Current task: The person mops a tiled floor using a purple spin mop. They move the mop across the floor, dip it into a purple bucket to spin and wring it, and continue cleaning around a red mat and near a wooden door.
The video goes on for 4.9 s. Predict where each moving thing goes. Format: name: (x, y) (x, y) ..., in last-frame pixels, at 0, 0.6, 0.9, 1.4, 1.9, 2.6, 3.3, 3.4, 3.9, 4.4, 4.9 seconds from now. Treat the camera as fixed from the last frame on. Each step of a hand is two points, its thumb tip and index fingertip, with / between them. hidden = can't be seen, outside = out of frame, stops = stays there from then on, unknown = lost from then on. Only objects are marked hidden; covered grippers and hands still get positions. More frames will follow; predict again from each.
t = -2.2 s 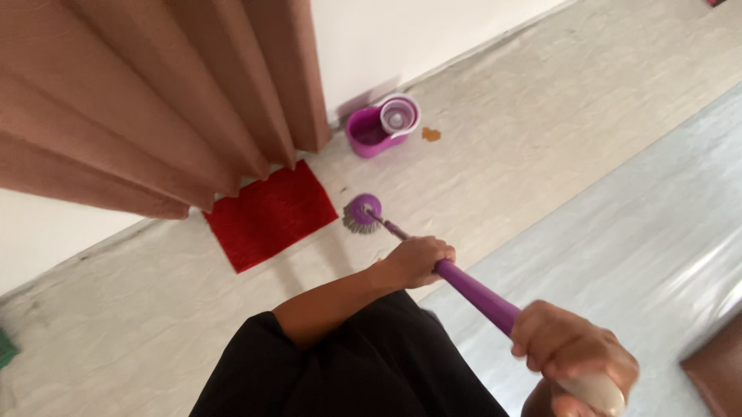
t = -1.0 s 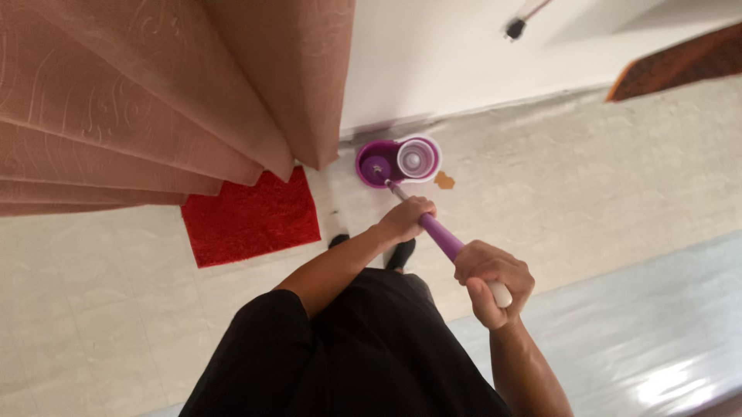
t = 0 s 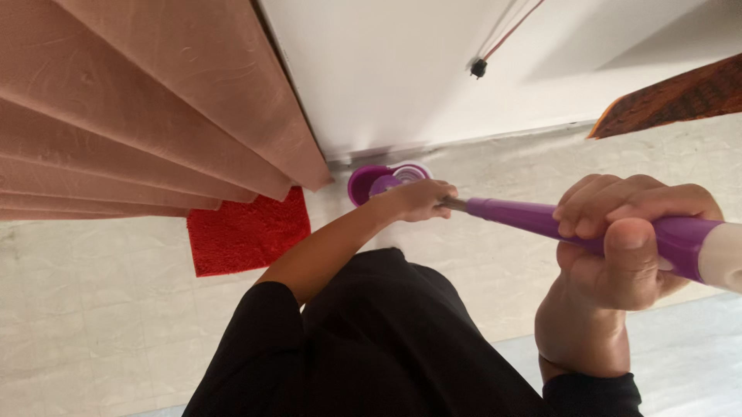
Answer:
purple spin mop: (473, 206) (479, 196) (468, 186) (468, 145) (465, 147) (462, 114) (456, 117) (453, 125) (452, 158) (442, 169) (497, 165)
left hand: (450, 218)/(447, 213) (460, 205)/(460, 200) (453, 196)/(450, 193) (392, 218)/(392, 198) (434, 207)/(421, 182) (424, 185)/(429, 187) (376, 198)/(375, 196) (371, 204)/(369, 204) (362, 227)/(359, 227) (371, 226)/(365, 222) (406, 227)/(402, 223)
right hand: (635, 225)/(629, 215) (569, 207)/(577, 207) (510, 173)/(526, 174) (496, 136)/(511, 136) (507, 168)/(516, 172) (503, 145)/(517, 155) (501, 129)/(509, 134) (490, 135)/(498, 140) (476, 147)/(480, 149) (457, 156)/(461, 157) (588, 114)/(597, 120)

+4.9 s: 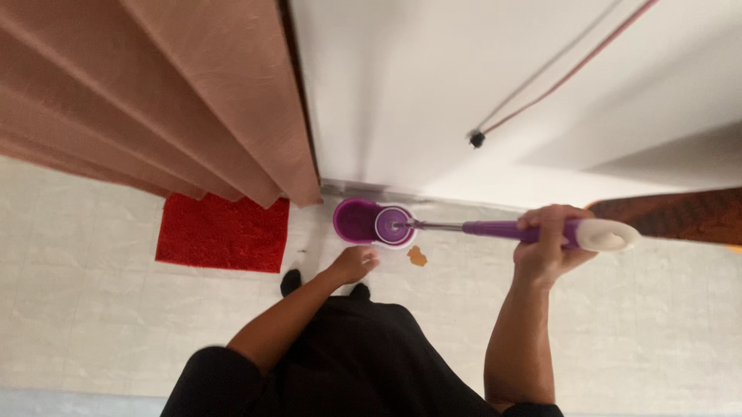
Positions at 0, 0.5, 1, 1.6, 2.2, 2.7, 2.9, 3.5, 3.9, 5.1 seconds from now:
purple spin mop: (467, 227) (485, 245) (465, 315) (284, 366) outside outside outside outside outside outside
left hand: (377, 263)/(374, 258) (405, 259)/(401, 248) (409, 275)/(403, 251) (303, 326)/(287, 315) (112, 350)/(69, 350) outside outside outside outside outside
right hand: (555, 203)/(561, 210) (592, 240)/(594, 244) outside outside outside outside outside outside outside outside

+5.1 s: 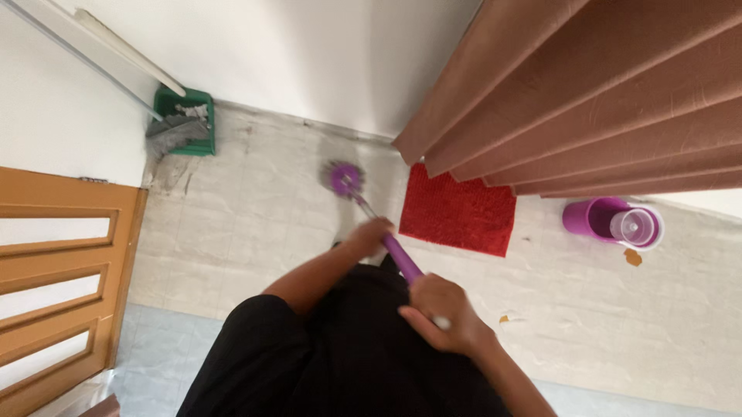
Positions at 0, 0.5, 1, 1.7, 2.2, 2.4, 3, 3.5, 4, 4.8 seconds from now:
purple spin mop: (388, 241) (330, 216) (314, 174) (207, 157) (296, 204) (319, 218) (331, 248) (241, 243) (116, 238) (151, 262)
left hand: (387, 243)/(389, 240) (348, 227)/(343, 222) (347, 195)/(341, 192) (251, 172)/(241, 172) (331, 221)/(327, 219) (351, 233)/(345, 227) (357, 249)/(349, 246) (282, 244)/(273, 242) (160, 234)/(159, 234) (208, 267)/(204, 262)
right hand: (404, 311)/(424, 317) (322, 257)/(338, 267) (254, 199)/(268, 214) (152, 206)/(179, 202) (240, 242)/(256, 256) (256, 264)/(276, 277) (285, 310)/(304, 327) (181, 316)/(207, 322) (61, 284)/(82, 288) (33, 334)/(59, 342)

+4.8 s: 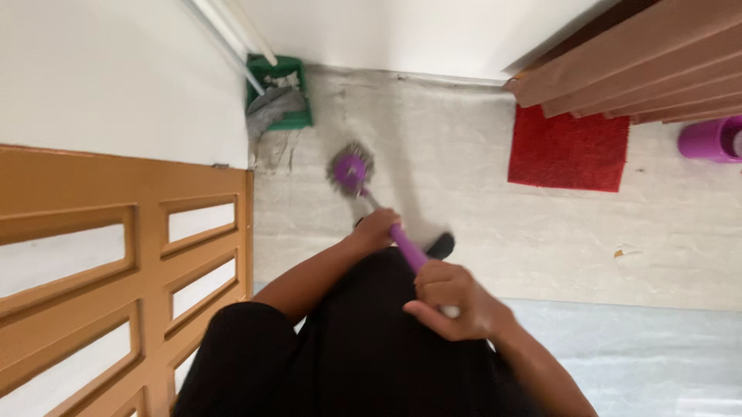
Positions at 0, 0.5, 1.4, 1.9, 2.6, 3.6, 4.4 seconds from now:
purple spin mop: (397, 233) (452, 229) (527, 255) (561, 239) (597, 259) (417, 270) (301, 292)
left hand: (400, 235)/(397, 231) (448, 225)/(438, 224) (504, 250)/(491, 248) (533, 238)/(526, 235) (560, 254)/(550, 251) (416, 251)/(409, 253) (317, 264)/(314, 264)
right hand: (408, 309)/(441, 314) (488, 301)/(517, 313) (575, 350)/(609, 359) (593, 311)/(618, 334) (647, 338)/(674, 359) (447, 367)/(474, 371) (306, 395)/(329, 389)

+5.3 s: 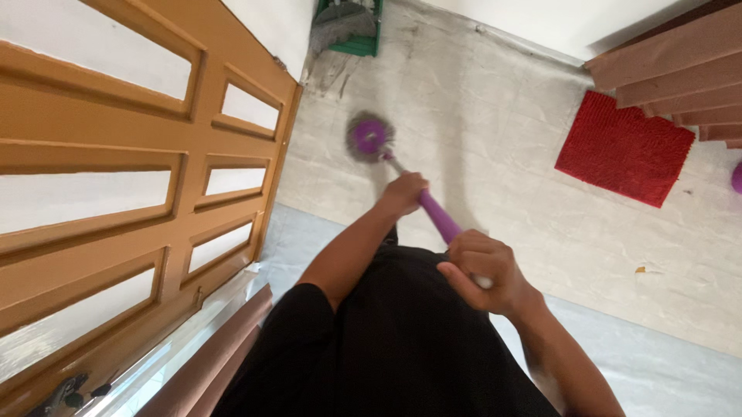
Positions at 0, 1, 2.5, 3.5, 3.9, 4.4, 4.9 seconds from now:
purple spin mop: (424, 199) (443, 252) (399, 245) (386, 241) (493, 280) (535, 258) (566, 275)
left hand: (425, 199)/(423, 196) (429, 237)/(430, 235) (402, 245)/(393, 232) (376, 238)/(374, 226) (463, 273)/(470, 267) (502, 246)/(493, 240) (534, 266)/(530, 262)
right hand: (439, 268)/(466, 282) (479, 347)/(508, 357) (368, 328)/(396, 350) (380, 326)/(404, 340) (530, 366)/(554, 391) (579, 356)/(609, 375) (584, 354)/(611, 383)

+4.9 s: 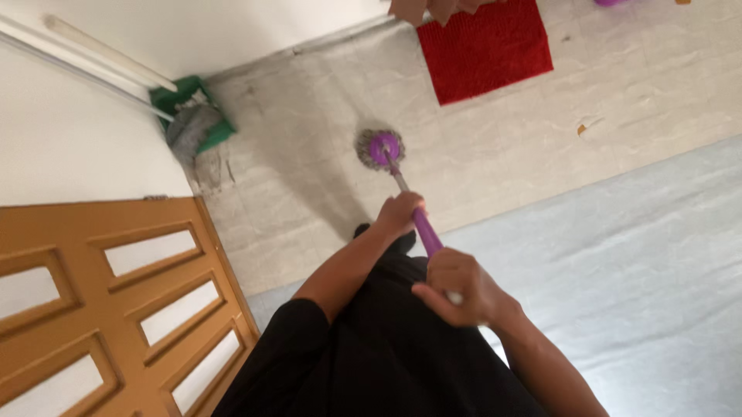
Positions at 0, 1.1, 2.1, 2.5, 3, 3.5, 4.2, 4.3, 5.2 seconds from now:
purple spin mop: (419, 215) (512, 206) (485, 203) (585, 177) (625, 156) (646, 138) (693, 127) (728, 112) outside
left hand: (425, 214)/(420, 212) (501, 210)/(487, 210) (457, 218)/(459, 209) (561, 191)/(552, 193) (582, 172)/(575, 170) (605, 153)/(597, 154) (634, 147)/(632, 145) (664, 136)/(663, 131) (665, 149)/(666, 141)
right hand: (414, 290)/(444, 300) (582, 278)/(616, 275) (553, 251)/(584, 255) (666, 218)/(703, 229) (739, 206)/outside (740, 180)/outside outside outside outside

